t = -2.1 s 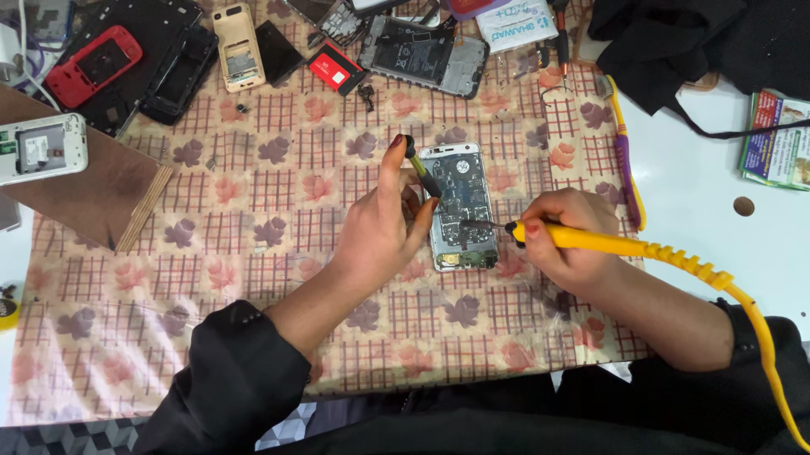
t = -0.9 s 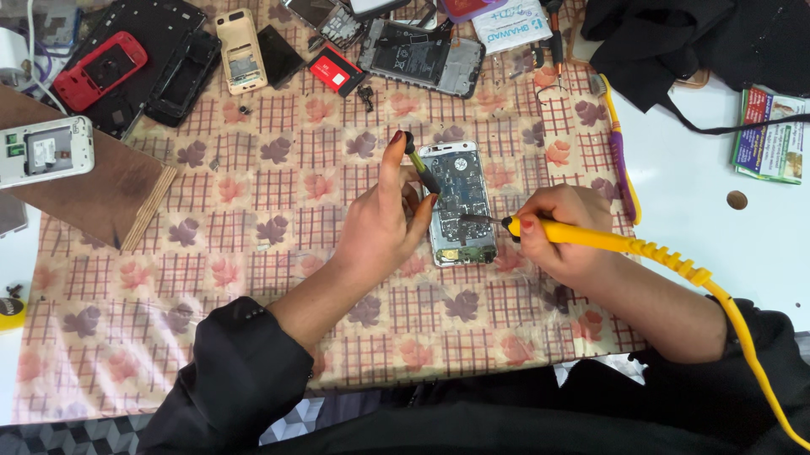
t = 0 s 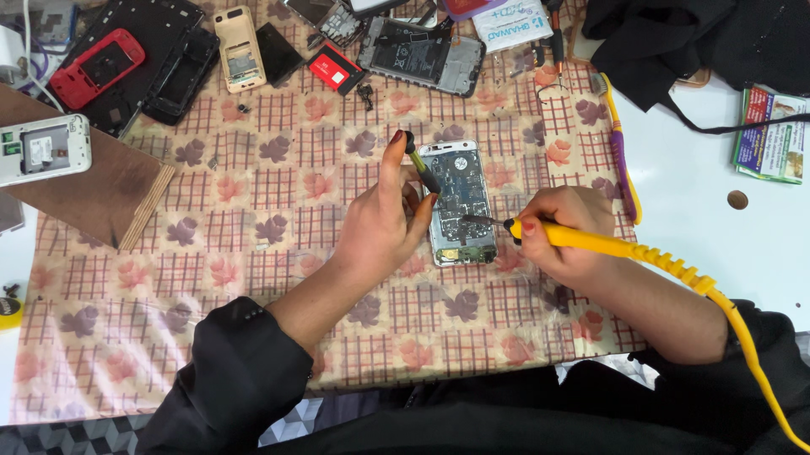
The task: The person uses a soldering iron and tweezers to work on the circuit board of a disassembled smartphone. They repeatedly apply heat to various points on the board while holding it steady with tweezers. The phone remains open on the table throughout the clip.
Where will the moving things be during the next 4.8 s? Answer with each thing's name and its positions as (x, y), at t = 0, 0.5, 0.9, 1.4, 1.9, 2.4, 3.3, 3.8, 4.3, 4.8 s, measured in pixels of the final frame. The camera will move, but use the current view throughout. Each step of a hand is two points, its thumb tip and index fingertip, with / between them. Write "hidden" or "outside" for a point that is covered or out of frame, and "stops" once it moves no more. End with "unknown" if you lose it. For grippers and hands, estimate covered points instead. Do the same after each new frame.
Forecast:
yellow soldering iron: (590, 241) (590, 238) (591, 246) (592, 242) (592, 244) (592, 217) (584, 254) (575, 261) (587, 251) (583, 255)
right hand: (518, 220)/(532, 215) (521, 216)/(532, 213) (520, 221)/(530, 217) (520, 217)/(532, 215) (518, 222)/(530, 218) (525, 201)/(536, 203) (510, 231)/(524, 226) stops

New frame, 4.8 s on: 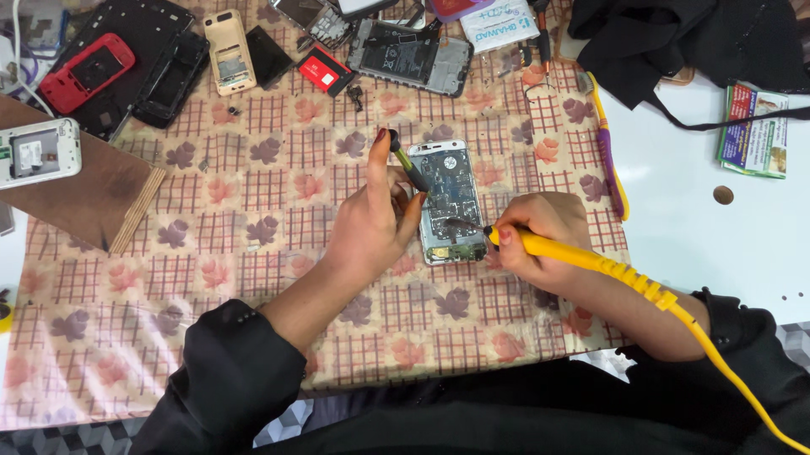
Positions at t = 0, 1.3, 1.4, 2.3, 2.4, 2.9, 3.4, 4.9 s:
yellow soldering iron: (566, 253) (564, 263) (563, 264) (570, 254) (568, 253) (562, 263) (567, 266) (574, 205)
right hand: (493, 232)/(506, 227) (495, 238)/(508, 234) (493, 240)/(510, 235) (498, 229)/(513, 225) (497, 229)/(510, 224) (491, 238)/(510, 233) (495, 243)/(507, 239) (509, 198)/(517, 201)

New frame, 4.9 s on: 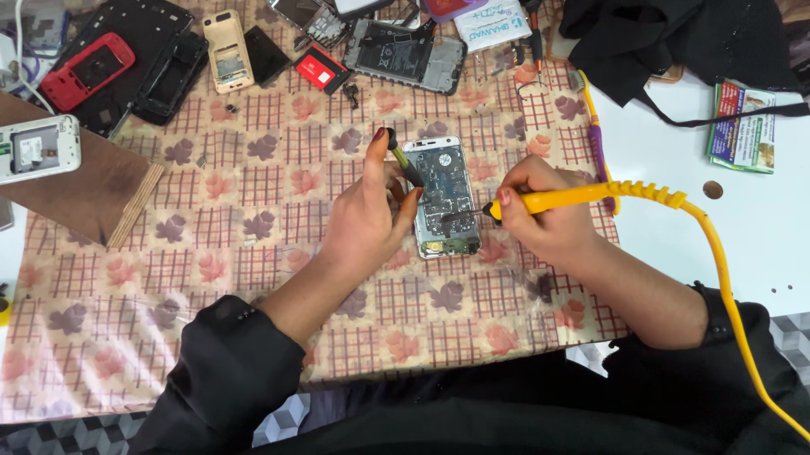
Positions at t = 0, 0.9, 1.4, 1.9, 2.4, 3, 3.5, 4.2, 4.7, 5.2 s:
yellow soldering iron: (566, 197) (561, 229) (561, 234) (558, 242) (559, 237) (557, 237) (543, 256) (559, 245) stops
right hand: (502, 191)/(511, 194) (493, 218)/(507, 209) (491, 221)/(508, 211) (485, 227)/(503, 218) (488, 225)/(503, 216) (485, 221)/(501, 212) (473, 234)/(495, 223) (484, 223)/(504, 221) (494, 221)/(509, 221) (491, 228)/(508, 224)

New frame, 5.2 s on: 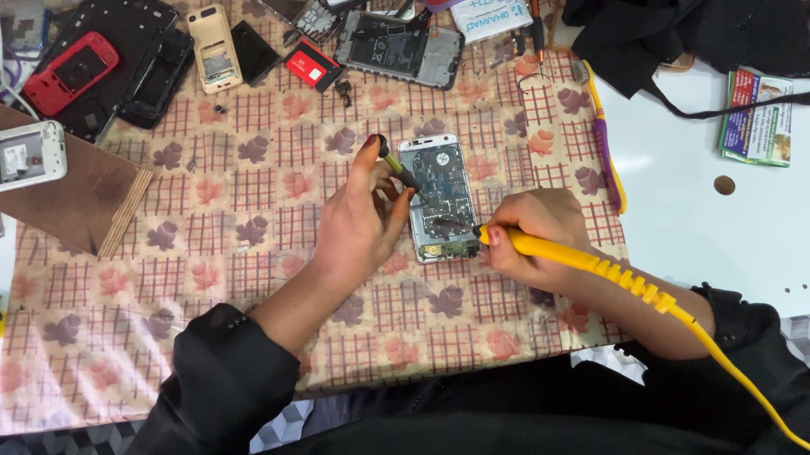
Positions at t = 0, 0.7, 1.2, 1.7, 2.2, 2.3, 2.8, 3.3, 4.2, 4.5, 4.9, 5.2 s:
yellow soldering iron: (561, 254) (563, 257) (552, 280) (560, 244) (540, 294) (539, 296) (554, 253) (547, 277) (556, 264) (543, 293) (532, 304) (541, 294)
right hand: (484, 234)/(502, 230) (485, 234)/(502, 232) (482, 245)/(497, 241) (490, 226)/(501, 222) (478, 255)/(495, 248) (480, 257)/(496, 250) (482, 235)/(499, 226) (476, 244)/(494, 239) (484, 240)/(499, 234) (475, 256)/(494, 250) (469, 268)/(489, 258) (472, 254)/(492, 247)

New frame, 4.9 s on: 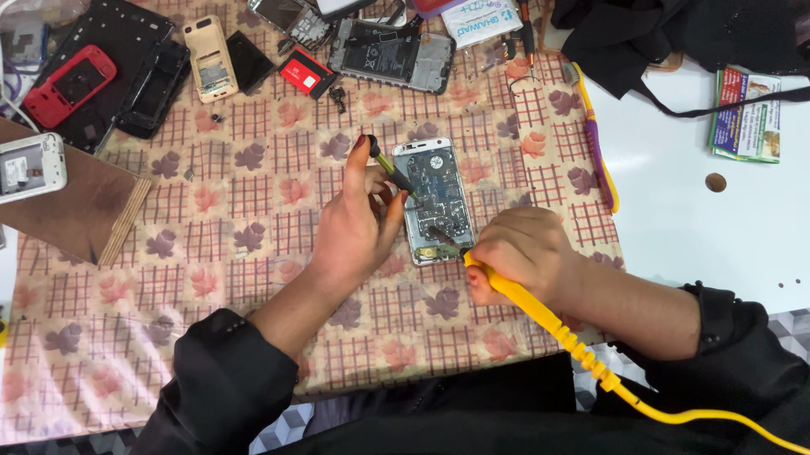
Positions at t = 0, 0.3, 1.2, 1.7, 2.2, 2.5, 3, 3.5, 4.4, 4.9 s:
yellow soldering iron: (528, 303) (536, 293) (548, 251) (551, 248) (544, 258) (546, 263) (554, 250) (552, 240) (550, 232) (543, 273)
right hand: (465, 269)/(485, 258) (468, 254)/(487, 247) (474, 233)/(492, 227) (478, 233)/(492, 225) (470, 245)/(487, 231) (473, 244)/(490, 235) (479, 236)/(494, 226) (476, 232)/(488, 220) (480, 225)/(490, 218) (471, 252)/(486, 238)

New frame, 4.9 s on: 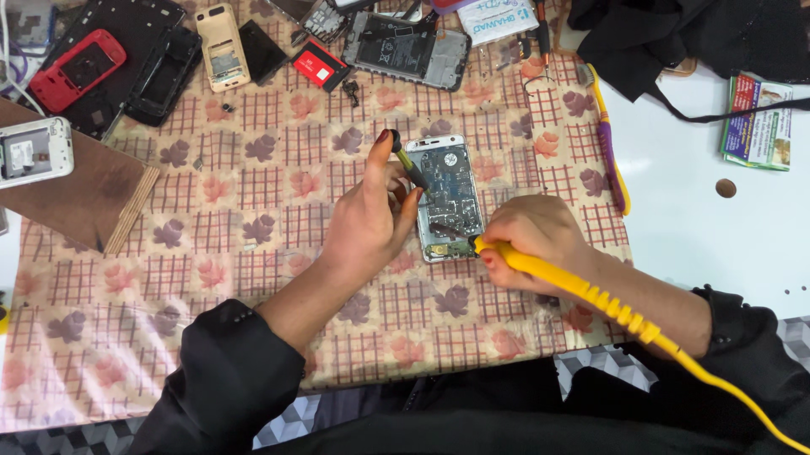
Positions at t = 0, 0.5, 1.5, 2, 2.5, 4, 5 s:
yellow soldering iron: (552, 274) (536, 256) (542, 232) (542, 229) (536, 228) (538, 229) (542, 208)
right hand: (480, 252)/(496, 238) (463, 238)/(483, 228) (474, 218)/(486, 214) (473, 214)/(486, 211) (471, 214)/(485, 210) (473, 214)/(487, 209) (481, 195)/(494, 197)

